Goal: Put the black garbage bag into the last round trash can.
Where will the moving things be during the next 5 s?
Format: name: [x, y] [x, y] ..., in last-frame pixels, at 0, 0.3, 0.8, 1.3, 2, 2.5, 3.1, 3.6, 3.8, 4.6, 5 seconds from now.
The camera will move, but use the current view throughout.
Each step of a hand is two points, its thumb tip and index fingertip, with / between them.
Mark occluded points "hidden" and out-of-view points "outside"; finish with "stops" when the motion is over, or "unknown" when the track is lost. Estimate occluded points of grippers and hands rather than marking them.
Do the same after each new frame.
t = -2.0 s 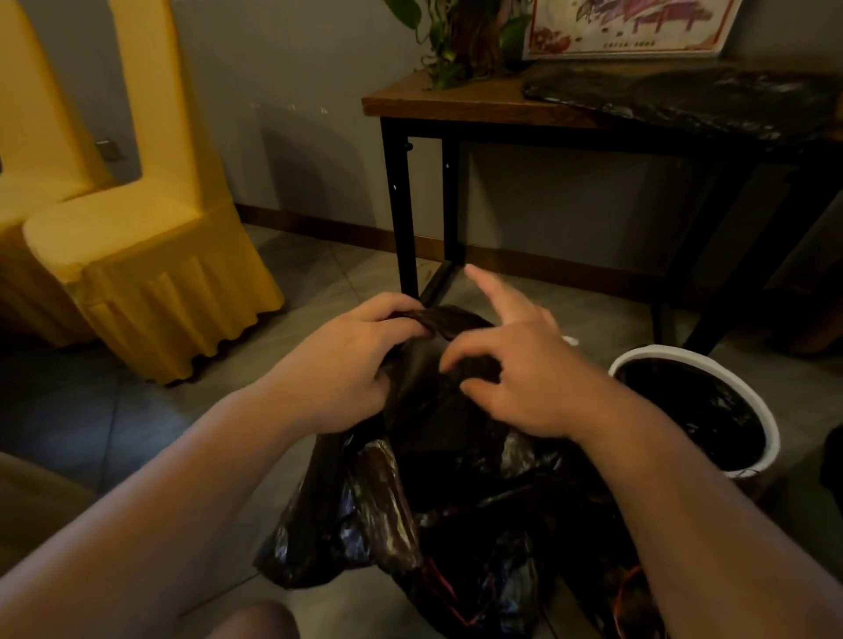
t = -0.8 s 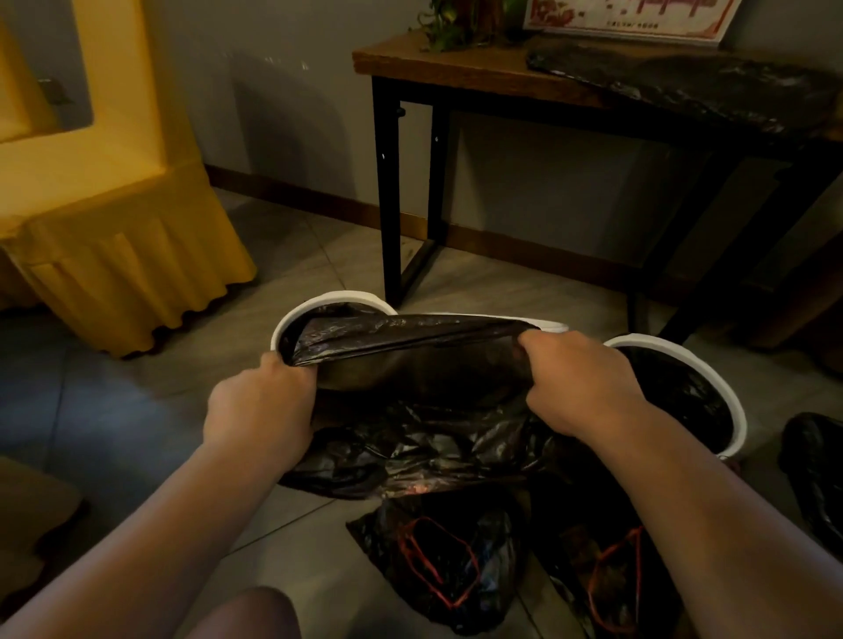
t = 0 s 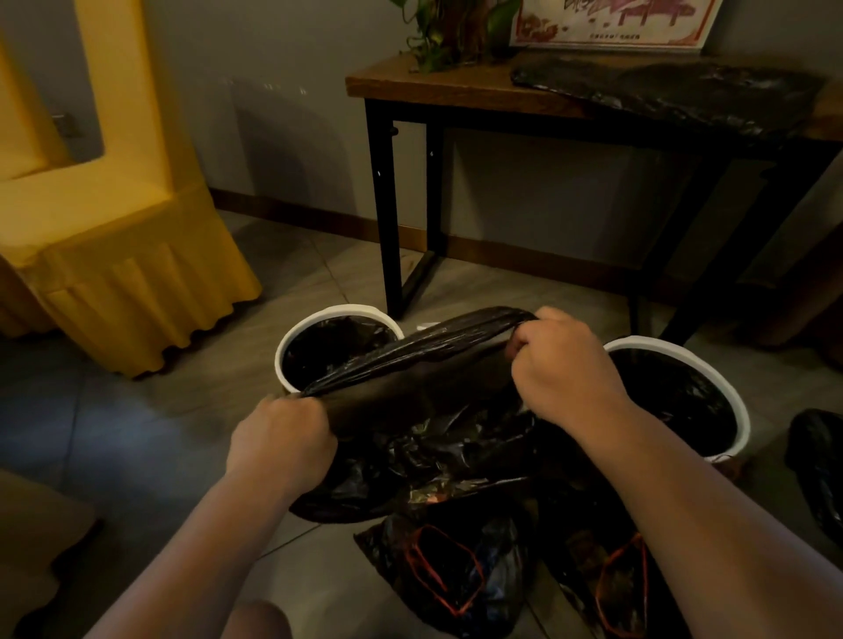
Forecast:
empty black garbage bag: [421, 415] [423, 395] [432, 418] [451, 425] [478, 405] [474, 398] [475, 417] [482, 401] [488, 402] [489, 388] [483, 393]
left hand: [324, 416]/[323, 422] [318, 419]/[329, 414] [353, 406]/[345, 407] [351, 426]/[365, 412] [396, 413]/[405, 392] [460, 385]/[455, 364] [458, 397]/[450, 396] [466, 361]/[455, 360] [475, 373]/[472, 373] [460, 383]/[453, 370] [446, 392]/[455, 377]
right hand: [518, 342]/[511, 361] [523, 368]/[525, 377] [521, 360]/[539, 375] [559, 417]/[538, 394] [561, 422]/[564, 402] [503, 401]/[502, 386] [484, 412]/[475, 390] [518, 373]/[510, 364] [511, 369]/[519, 351] [531, 385]/[544, 359] [529, 391]/[527, 376]

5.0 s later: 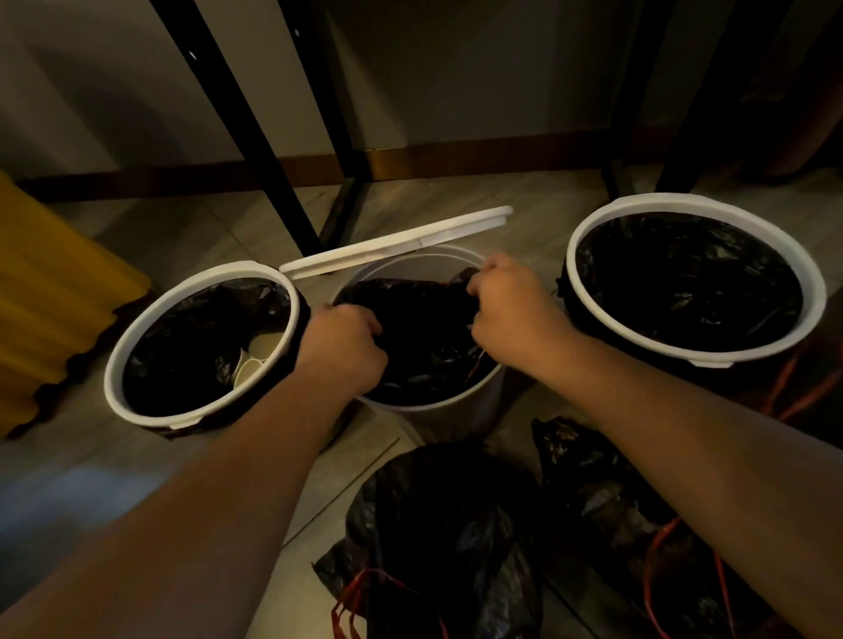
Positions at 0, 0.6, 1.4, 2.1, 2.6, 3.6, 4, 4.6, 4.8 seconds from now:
empty black garbage bag: [421, 339] [418, 338] [413, 354] [421, 345] [434, 347] [431, 341] [432, 339] [435, 341] [440, 338]
white trash can retaining ring: [396, 242] [396, 242] [396, 242] [396, 242] [408, 236] [395, 128] stops
left hand: [367, 353]/[376, 328] [368, 409]/[337, 335] [337, 380]/[326, 344] [341, 364]/[331, 307] [352, 349]/[342, 304] [358, 258]/[374, 255] [369, 249]/[382, 260] [361, 263]/[363, 279] [349, 276]/[350, 281]
right hand: [486, 318]/[479, 296] [520, 340]/[529, 288] [515, 301]/[509, 287] [496, 274]/[495, 282] [501, 266]/[498, 265] [458, 245]/[458, 245] [461, 248]/[459, 238] [456, 247]/[452, 263] [470, 249]/[463, 261]

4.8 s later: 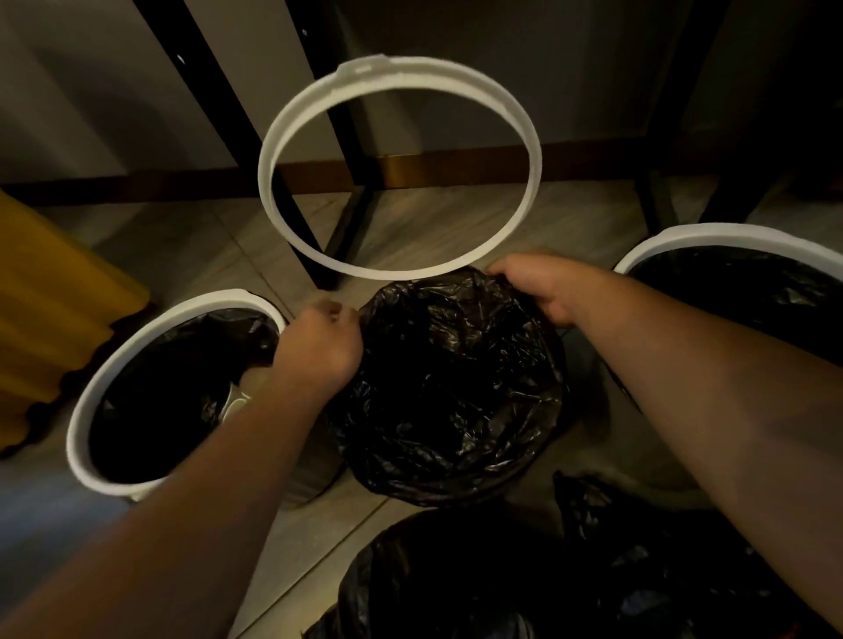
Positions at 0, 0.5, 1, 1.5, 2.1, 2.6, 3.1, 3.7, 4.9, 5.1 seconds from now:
empty black garbage bag: [450, 385] [432, 398] [438, 403] [446, 402] [440, 409] [440, 409] [440, 409] [440, 409] [476, 401] [468, 406]
white trash can retaining ring: [399, 169] [399, 169] [399, 169] [399, 169] [427, 316] [443, 396] [446, 393] [444, 395] [451, 381] [451, 381]
left hand: [346, 316]/[348, 319] [327, 424]/[324, 399] [348, 463]/[338, 451] [364, 475]/[355, 461] [363, 487]/[364, 485] [384, 503]/[384, 499] [342, 452]/[340, 448] [337, 435]/[322, 414] [347, 417]/[311, 369] [347, 420]/[313, 369]
right hand: [488, 282]/[480, 295] [542, 326]/[522, 331] [564, 371]/[537, 369] [562, 409]/[548, 394] [530, 334]/[504, 286] [503, 487]/[485, 467] [502, 495]/[482, 478] [483, 475]/[478, 470] [452, 442]/[456, 438] [471, 408]/[468, 417]

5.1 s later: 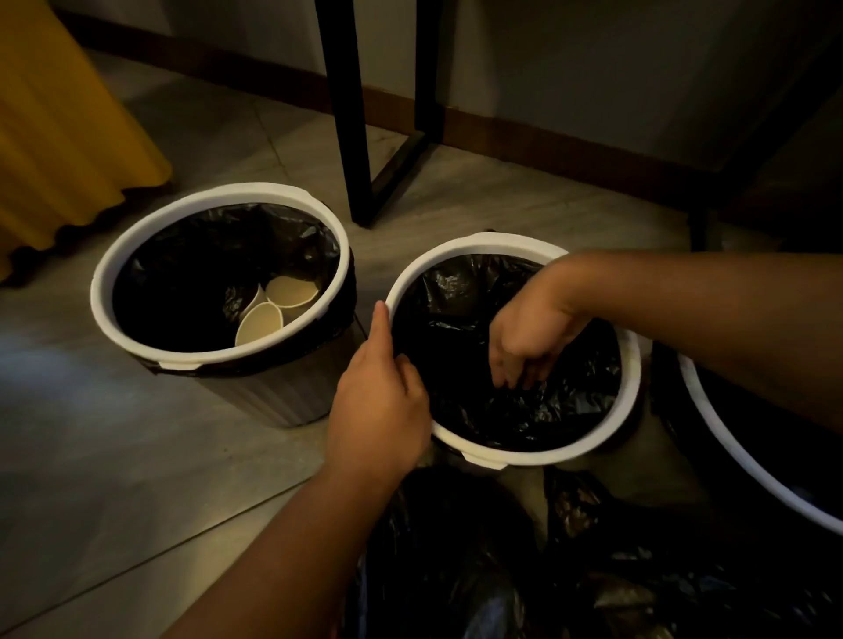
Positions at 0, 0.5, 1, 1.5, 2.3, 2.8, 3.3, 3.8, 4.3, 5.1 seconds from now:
empty black garbage bag: [507, 375] [505, 376] [513, 345] [501, 336] stops
white trash can retaining ring: [220, 275] [220, 275] [220, 275] [220, 275] [220, 275] [193, 269] [191, 262] [142, 237] [109, 83] outside
left hand: [401, 350]/[377, 290] [403, 350]/[378, 287] [402, 352]/[383, 313] [398, 369]/[390, 344] [101, 311]/[77, 300] [109, 333]/[136, 317] [100, 329]/[114, 314] [122, 329]/[128, 316] [107, 319]/[106, 314] [107, 267]/[106, 262]
right hand: [507, 378]/[501, 386] [489, 401]/[498, 389] [475, 462]/[496, 460] [470, 396]/[468, 409] [168, 390]/[183, 371] [201, 374]/[212, 364] [179, 367]/[189, 361] [139, 338]/[122, 325] [101, 40]/outside [290, 157]/[289, 164]

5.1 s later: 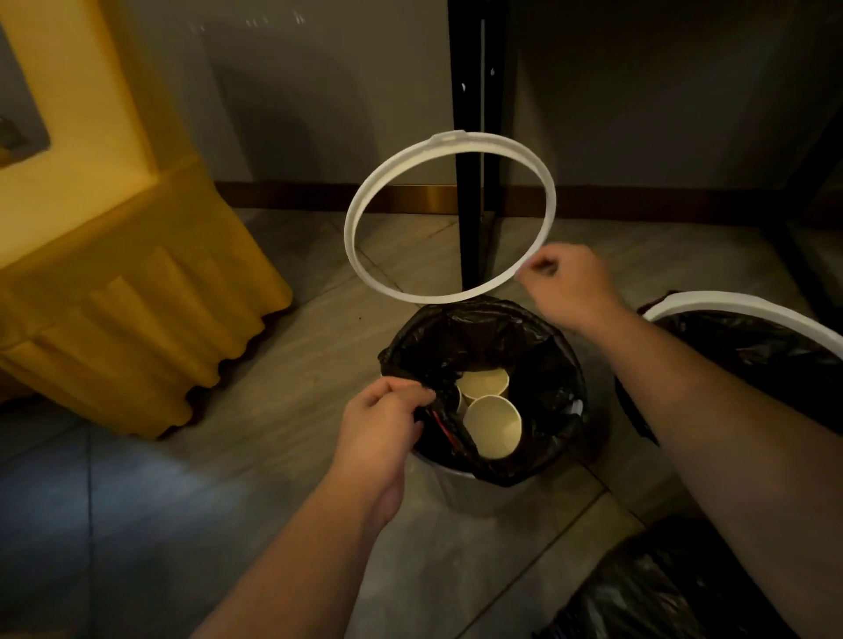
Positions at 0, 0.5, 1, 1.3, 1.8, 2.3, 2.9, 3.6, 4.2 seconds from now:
black drawstring bag with paper cups: [485, 389] [495, 391] [493, 391] [478, 397] [471, 379] [466, 367] [456, 359] [483, 381] [483, 401]
left hand: [429, 397]/[432, 393] [426, 341]/[413, 340] [406, 371]/[425, 347] [391, 377]/[374, 364] [434, 450]/[431, 469] [406, 440]/[402, 458] [351, 395]/[334, 389] [402, 194]/[449, 238] [399, 148]/[463, 206]
right hand: [515, 272]/[515, 278] [508, 293]/[500, 294] [487, 287]/[488, 290] [497, 320]/[499, 313] [535, 326]/[534, 318] [534, 280]/[527, 281] [529, 256]/[531, 251] [469, 229]/[456, 223] [434, 328]/[441, 260]

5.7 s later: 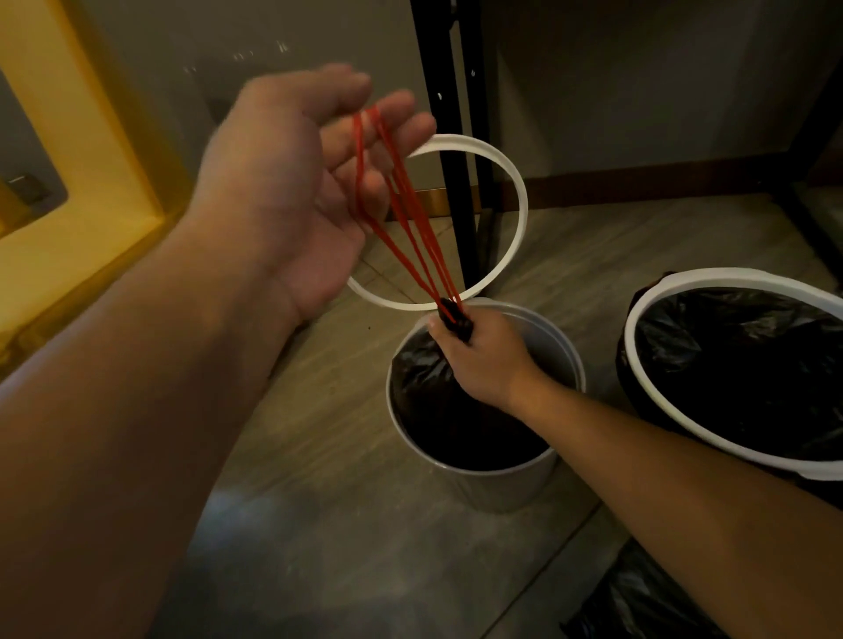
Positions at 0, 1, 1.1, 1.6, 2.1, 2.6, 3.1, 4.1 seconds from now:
black drawstring bag with paper cups: [461, 402] [474, 414] [476, 415] [472, 411] [470, 419] [478, 422] [474, 420] [470, 427]
left hand: [363, 96]/[365, 87] [378, 233]/[383, 214] [375, 250]/[379, 235] [328, 349]/[305, 347] [388, 275]/[393, 246] [468, 286]/[491, 330] [433, 304]/[451, 321] [410, 359]/[420, 345]
right hand: [431, 319]/[446, 354] [439, 295]/[429, 288] [437, 295]/[425, 294] [502, 252]/[520, 279] [508, 237]/[537, 255] [465, 278]/[456, 262] [459, 313]/[454, 288] [435, 341]/[416, 330]

